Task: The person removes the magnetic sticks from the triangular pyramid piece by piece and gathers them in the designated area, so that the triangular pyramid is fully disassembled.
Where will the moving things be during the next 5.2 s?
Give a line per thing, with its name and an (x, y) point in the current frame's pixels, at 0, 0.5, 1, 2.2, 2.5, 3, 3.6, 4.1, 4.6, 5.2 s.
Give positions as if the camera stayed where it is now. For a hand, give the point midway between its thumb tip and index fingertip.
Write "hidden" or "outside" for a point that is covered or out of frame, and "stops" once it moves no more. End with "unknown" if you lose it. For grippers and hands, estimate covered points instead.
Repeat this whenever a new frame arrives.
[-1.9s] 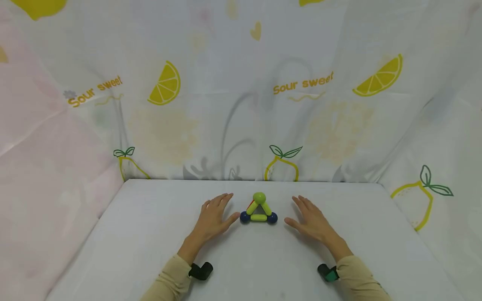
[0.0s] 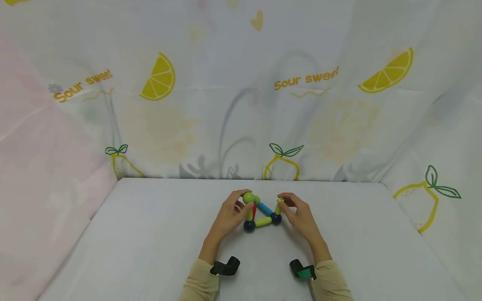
magnetic stick-and-ball pyramid: (263, 215) (263, 214) (265, 215) (284, 230) (296, 222) (295, 223) (298, 221) (299, 220) (293, 220) (294, 220)
green magnetic ball: (249, 198) (240, 204) (237, 209) (257, 224) stops
lime magnetic stick: (249, 212) (250, 216) (248, 218) (271, 232) stops
blue magnetic stick: hidden (251, 202) (249, 204) (264, 220) (266, 218) (266, 218) (267, 217) (265, 217) stops
green magnetic ball: (256, 200) (261, 200) (260, 201) hidden hidden hidden hidden hidden (280, 209) (280, 209)
left hand: (249, 199) (239, 205) (235, 210) (258, 224) (258, 225) stops
right hand: (275, 201) (289, 199) (299, 208) (261, 219) (258, 220) (258, 221) (262, 217) (261, 219) (259, 228) (260, 230)

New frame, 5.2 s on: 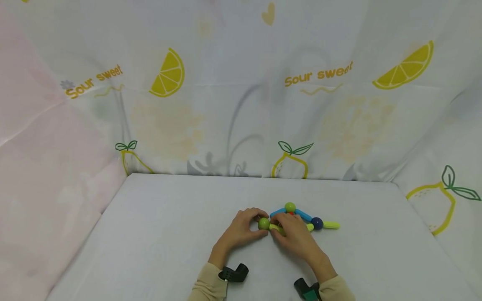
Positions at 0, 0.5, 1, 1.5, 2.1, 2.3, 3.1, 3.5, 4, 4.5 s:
magnetic stick-and-ball pyramid: (303, 219) (302, 219) (303, 220) (303, 220) (301, 220) (300, 220) (299, 220) (299, 221) (287, 222) (286, 224)
green magnetic ball: (264, 224) (264, 223) (259, 216) (256, 208) (254, 194) (253, 190) stops
lime magnetic stick: (276, 227) (277, 228) (277, 230) (275, 230) (273, 232) (272, 233) (270, 235) stops
left hand: (264, 226) (263, 225) (260, 219) (256, 208) (253, 194) (251, 190) (250, 189) (246, 191) (256, 218) (269, 236)
right hand: (268, 228) (268, 228) (267, 230) (264, 231) (262, 232) (260, 234) (259, 236) (266, 231) (278, 236) (274, 235)

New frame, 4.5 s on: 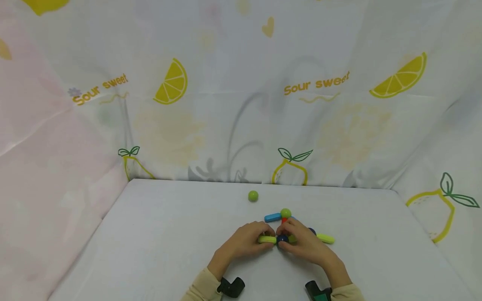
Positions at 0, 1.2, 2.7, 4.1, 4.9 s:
lime magnetic stick: (267, 239) (268, 239) (244, 221) (227, 209) (227, 209)
left hand: (269, 242) (270, 242) (245, 223) (227, 211) (224, 209)

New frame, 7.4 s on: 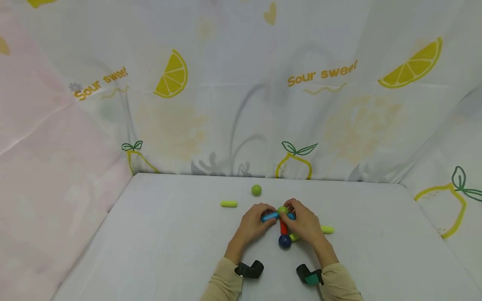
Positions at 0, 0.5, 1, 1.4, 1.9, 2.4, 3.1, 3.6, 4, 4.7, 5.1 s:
blue magnetic stick: (270, 217) (269, 217) (263, 216) (257, 213) (248, 210) (244, 208) (227, 208) (227, 208) stops
left hand: (272, 217) (272, 218) (264, 216) (257, 214) (248, 210) (243, 209) (227, 209) (227, 210) (226, 205) stops

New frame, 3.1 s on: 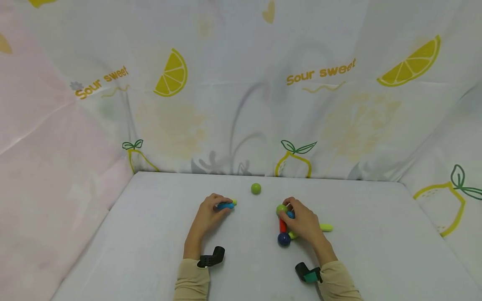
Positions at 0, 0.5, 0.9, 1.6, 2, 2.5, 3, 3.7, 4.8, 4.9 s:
green magnetic ball: (282, 210) (282, 210) (282, 210) (280, 212) (281, 214) (280, 215) (278, 215) (274, 213) stops
left hand: (227, 207) (227, 208) (226, 203) (227, 202) (228, 203) (251, 203) (276, 213) (273, 212) stops
right hand: (278, 210) (278, 210) (278, 210) (276, 211) (281, 216) (282, 220) (280, 220) (282, 218) stops

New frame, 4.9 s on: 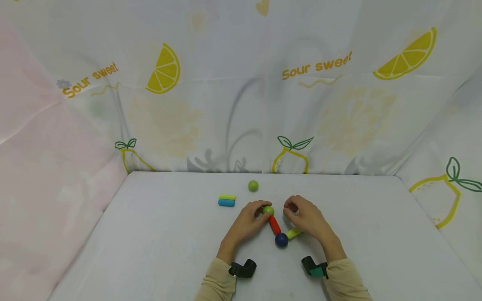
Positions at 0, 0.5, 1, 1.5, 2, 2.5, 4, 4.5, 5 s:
magnetic stick-and-ball pyramid: (282, 232) (280, 232) (280, 232) (281, 231) (282, 230) (286, 227) (288, 221) (288, 222) (287, 230)
green magnetic ball: (268, 211) (268, 211) (267, 210) (266, 211) (268, 213) (264, 213) (240, 186) stops
left hand: (268, 210) (267, 210) (267, 210) (267, 210) (266, 210) (259, 209) (239, 187) stops
right hand: (281, 212) (268, 220) (267, 224) (268, 223) (268, 224) (268, 227) (265, 224) (267, 224) (271, 224)

